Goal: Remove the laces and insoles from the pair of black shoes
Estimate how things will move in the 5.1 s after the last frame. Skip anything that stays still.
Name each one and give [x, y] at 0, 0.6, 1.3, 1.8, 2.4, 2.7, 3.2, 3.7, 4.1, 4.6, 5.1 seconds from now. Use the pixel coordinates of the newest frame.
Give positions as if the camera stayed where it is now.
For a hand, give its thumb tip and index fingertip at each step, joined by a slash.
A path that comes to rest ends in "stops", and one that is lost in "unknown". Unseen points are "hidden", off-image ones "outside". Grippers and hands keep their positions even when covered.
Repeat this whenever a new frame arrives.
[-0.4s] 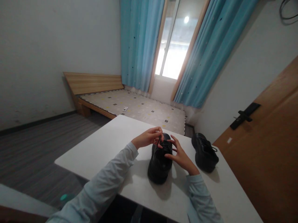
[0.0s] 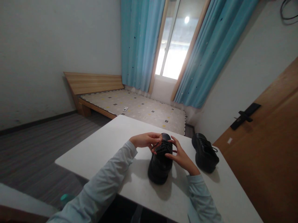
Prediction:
left hand: [162, 141]/[159, 143] [163, 135]/[160, 137] [163, 139]/[161, 139] [160, 137]/[158, 140] [160, 139]/[162, 138] [160, 139]/[164, 141] [164, 142]/[164, 142] [162, 139]/[162, 140] [165, 140]/[163, 140] [163, 140]/[161, 137] [159, 141]/[156, 138]
right hand: [166, 154]/[170, 137] [175, 141]/[174, 141] [171, 140]/[172, 143] [172, 142]/[173, 145] [171, 142]/[174, 144] [171, 142]/[171, 142] [169, 143]/[168, 145] [172, 143]/[172, 145] [172, 141]/[173, 143] [173, 143]/[176, 141] [175, 146]/[178, 145]

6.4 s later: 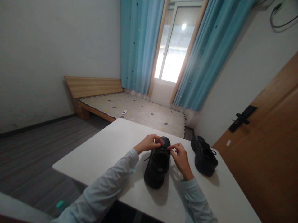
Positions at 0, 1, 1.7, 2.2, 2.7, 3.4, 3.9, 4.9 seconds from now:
left hand: [161, 145]/[163, 145] [161, 145]/[159, 146] [166, 148]/[163, 145] [164, 144]/[160, 145] [159, 144]/[156, 145] [157, 149]/[151, 149] stops
right hand: [171, 149]/[168, 149] [173, 147]/[173, 149] [172, 143]/[171, 149] [171, 145]/[174, 152] [173, 149]/[176, 156] [173, 155]/[178, 161] [173, 155]/[177, 162] [163, 157]/[159, 150]

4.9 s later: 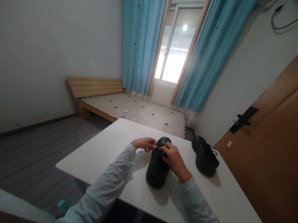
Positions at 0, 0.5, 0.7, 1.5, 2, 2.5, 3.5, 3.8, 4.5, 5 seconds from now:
black shoelace: [159, 151] [158, 151] [158, 151] [160, 150] [165, 145] [166, 142] [172, 148] [169, 170] [169, 147] [160, 133]
left hand: [158, 149]/[153, 148] [159, 149]/[153, 148] [159, 149]/[153, 148] [159, 148]/[154, 147] [166, 152]/[168, 147] [169, 144]/[168, 144] [170, 145]/[173, 147] [175, 168]/[173, 167] [169, 147]/[172, 150] [159, 122]/[160, 124]
right hand: [164, 156]/[159, 150] [161, 153]/[160, 152] [161, 154]/[160, 153] [166, 151]/[162, 150] [168, 146]/[165, 145] [159, 151]/[164, 140] [162, 150]/[165, 139] [161, 149]/[163, 140] [160, 151]/[163, 140] [160, 151]/[162, 144]

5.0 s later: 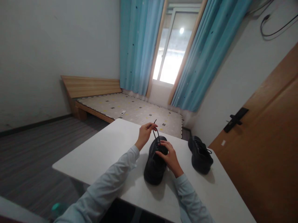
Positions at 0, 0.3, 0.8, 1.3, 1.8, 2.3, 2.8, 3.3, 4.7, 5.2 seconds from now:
black shoelace: [157, 135] [157, 140] [157, 145] [158, 140] [163, 140] [163, 144] [166, 142] [165, 142] [164, 146] [163, 144]
left hand: [156, 124]/[157, 126] [156, 130]/[157, 132] [155, 136]/[153, 140] [156, 129]/[160, 130] [165, 143]/[165, 131] [161, 144]/[159, 145] [165, 149]/[163, 146] [163, 145]/[161, 145] [161, 140]/[159, 145] [158, 131]/[158, 137]
right hand: [157, 152]/[159, 145] [160, 149]/[160, 149] [165, 145]/[165, 145] [162, 147]/[159, 145] [162, 146]/[160, 148] [166, 145]/[166, 145] [166, 144]/[167, 144] [166, 143]/[166, 143] [173, 143]/[171, 143] [175, 141]/[173, 145]

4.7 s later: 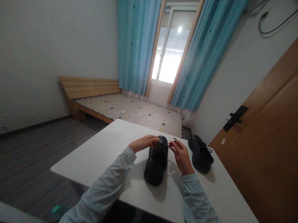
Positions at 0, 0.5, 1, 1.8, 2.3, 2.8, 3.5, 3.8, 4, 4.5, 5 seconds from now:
black shoelace: [164, 146] [163, 143] [161, 147] [162, 149] [161, 150] [160, 151] [162, 145] [162, 145] [163, 145] [162, 146] [162, 148]
left hand: [161, 140]/[159, 145] [158, 131]/[157, 137] [157, 130]/[153, 135] [161, 148]/[159, 144] [159, 150]/[156, 148] [156, 150]/[156, 149] [155, 143]/[156, 146] [159, 144]/[159, 144] [159, 142]/[160, 142] [161, 147]/[161, 146] [162, 149]/[160, 149]
right hand: [172, 143]/[171, 143] [174, 141]/[173, 145] [175, 143]/[174, 147] [170, 145]/[171, 140] [165, 152]/[167, 153] [165, 154]/[160, 153] [165, 147]/[161, 143] [165, 146]/[161, 143] [164, 147]/[162, 143] [163, 149]/[162, 145] [163, 150]/[160, 147]

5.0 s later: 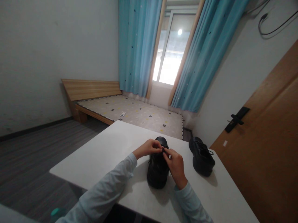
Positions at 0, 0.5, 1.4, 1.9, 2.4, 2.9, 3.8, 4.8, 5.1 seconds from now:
black shoe: [158, 164] [158, 164] [158, 164] [158, 164] [158, 164] [158, 164] [158, 164] [166, 152] [178, 150]
black shoelace: [163, 150] [164, 150] [164, 151] [164, 151] [164, 151] [163, 152] [163, 150] [170, 143] [170, 143]
left hand: [163, 151]/[161, 151] [162, 150]/[162, 150] [158, 149]/[158, 150] [163, 149]/[159, 149] [160, 149]/[157, 150] [155, 151]/[154, 152] [158, 145]/[155, 146] [155, 147]/[154, 147] [154, 148]/[153, 147]
right hand: [164, 152]/[161, 149] [164, 150]/[164, 151] [170, 152]/[171, 154] [166, 152]/[170, 155] [169, 150]/[172, 155] [169, 154]/[172, 157] [170, 150]/[171, 151] [166, 159]/[166, 154] [179, 156]/[179, 151]

